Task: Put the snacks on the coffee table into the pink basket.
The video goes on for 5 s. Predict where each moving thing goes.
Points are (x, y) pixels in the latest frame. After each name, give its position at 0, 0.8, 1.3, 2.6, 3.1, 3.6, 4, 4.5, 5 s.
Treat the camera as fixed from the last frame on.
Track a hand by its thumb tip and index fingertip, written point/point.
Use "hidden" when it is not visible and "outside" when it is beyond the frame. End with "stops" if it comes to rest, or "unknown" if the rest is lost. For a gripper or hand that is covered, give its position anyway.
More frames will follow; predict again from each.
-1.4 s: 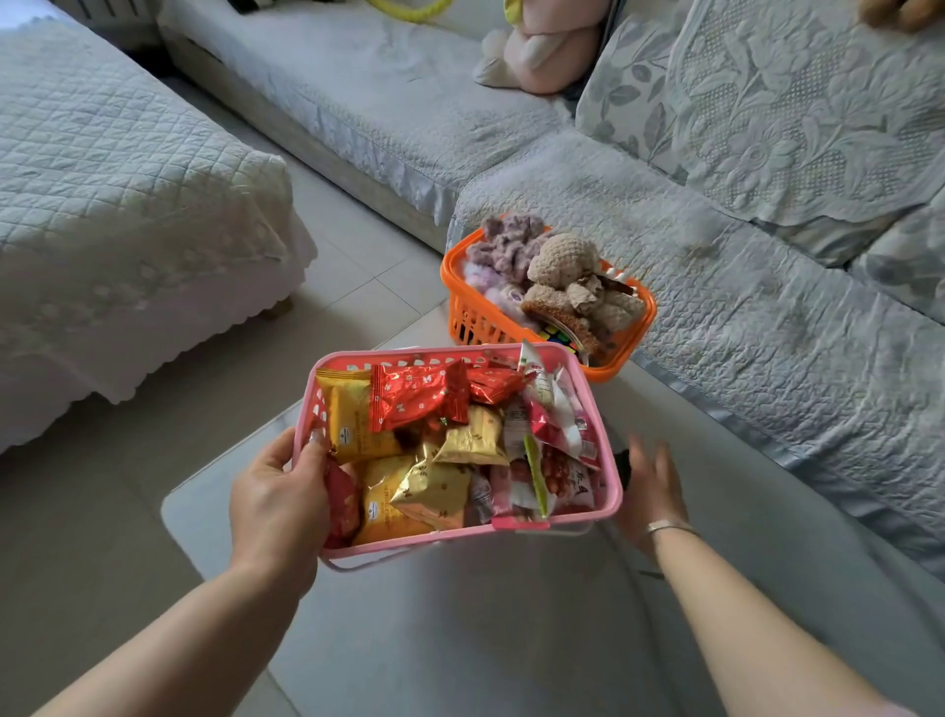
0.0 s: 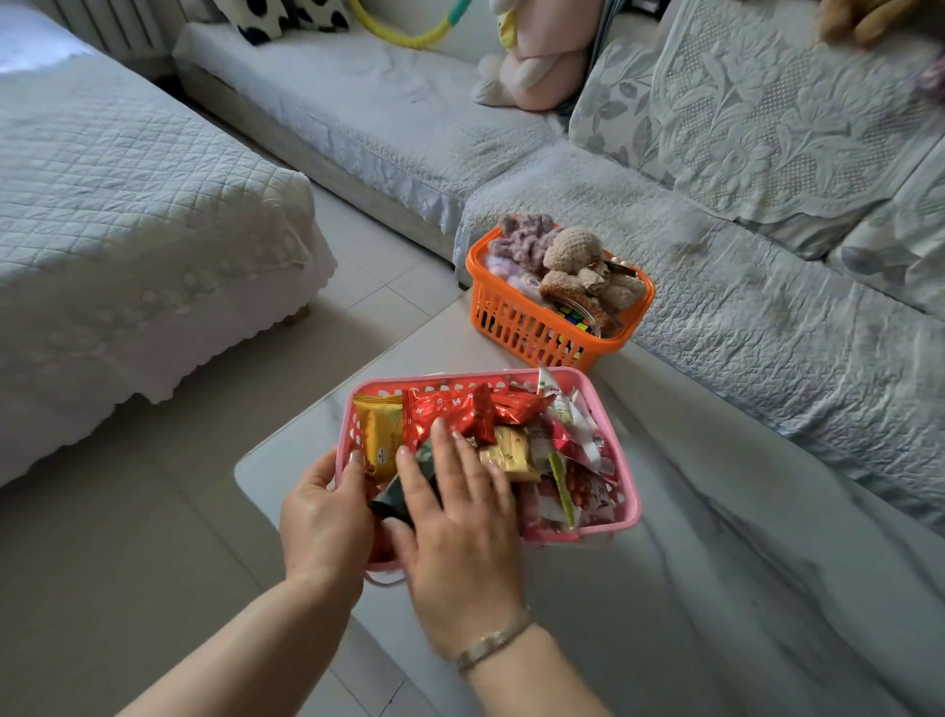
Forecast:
pink plastic basket: (487, 461) (458, 416) (470, 399) (401, 494) (324, 444) (354, 405) (366, 408) (361, 462) (352, 478)
dark green snack packet: (402, 488) (300, 464) stops
white and green red-date packet: hidden (594, 405) hidden (390, 513) (364, 459) stops
small red and white snack packet: hidden hidden hidden hidden (538, 412) (538, 412) (544, 417) (476, 378) (333, 448)
left hand: (356, 447)/(370, 438) (343, 396)/(353, 392) (363, 379)/(376, 377) (262, 469)/(276, 474) (189, 437)/(201, 428) (232, 404)/(239, 397) (245, 410)/(255, 405) (233, 456)/(240, 446) (209, 479)/(222, 468)
right hand: (391, 505)/(409, 446) (622, 408)/(632, 383) (566, 412)/(580, 390) (341, 603)/(346, 518) (384, 448)/(387, 383) (516, 421)/(517, 386) (546, 426)/(536, 395) (463, 397)/(461, 340) (284, 471)/(292, 402)

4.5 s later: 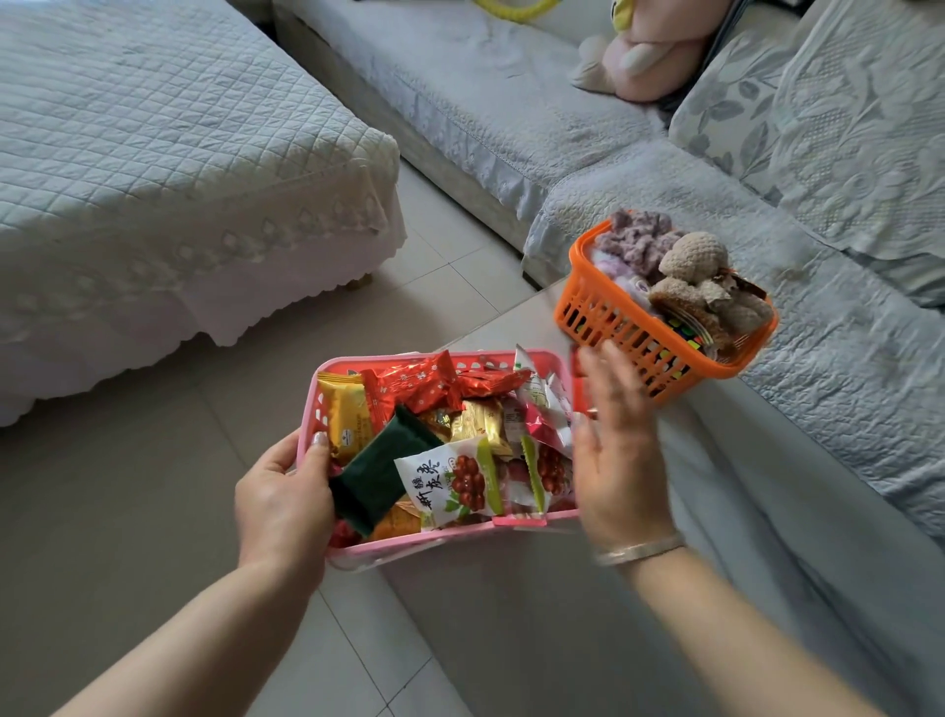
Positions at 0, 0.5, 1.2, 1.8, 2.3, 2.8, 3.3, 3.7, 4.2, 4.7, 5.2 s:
pink plastic basket: (446, 455) (442, 469) (424, 443) (445, 471) (472, 482) (498, 484) (567, 420) (568, 387) (569, 379) (575, 364) (579, 371)
small red and white snack packet: (580, 384) (414, 434) (547, 374) stops
yellow snack packet: (571, 458) (571, 458) (582, 447) (632, 431) (532, 469) (595, 436) stops
left hand: (319, 425)/(326, 416) (292, 445)/(303, 435) (292, 405)/(304, 416) (313, 419)/(334, 435) (358, 430)/(377, 441) (385, 402)/(387, 403) (501, 297)/(492, 304) (530, 276)/(530, 288) (553, 266)/(539, 275) (556, 246)/(557, 257) (591, 242)/(606, 231)
right hand: (578, 406)/(588, 342) (388, 458)/(401, 382) (543, 483)/(554, 439) (615, 444)/(648, 393) (558, 476)/(590, 406) (616, 459)/(611, 433) (688, 420)/(678, 410) (667, 402)/(682, 400) (664, 400)/(684, 406) (705, 387)/(715, 392) (735, 350)/(756, 344)

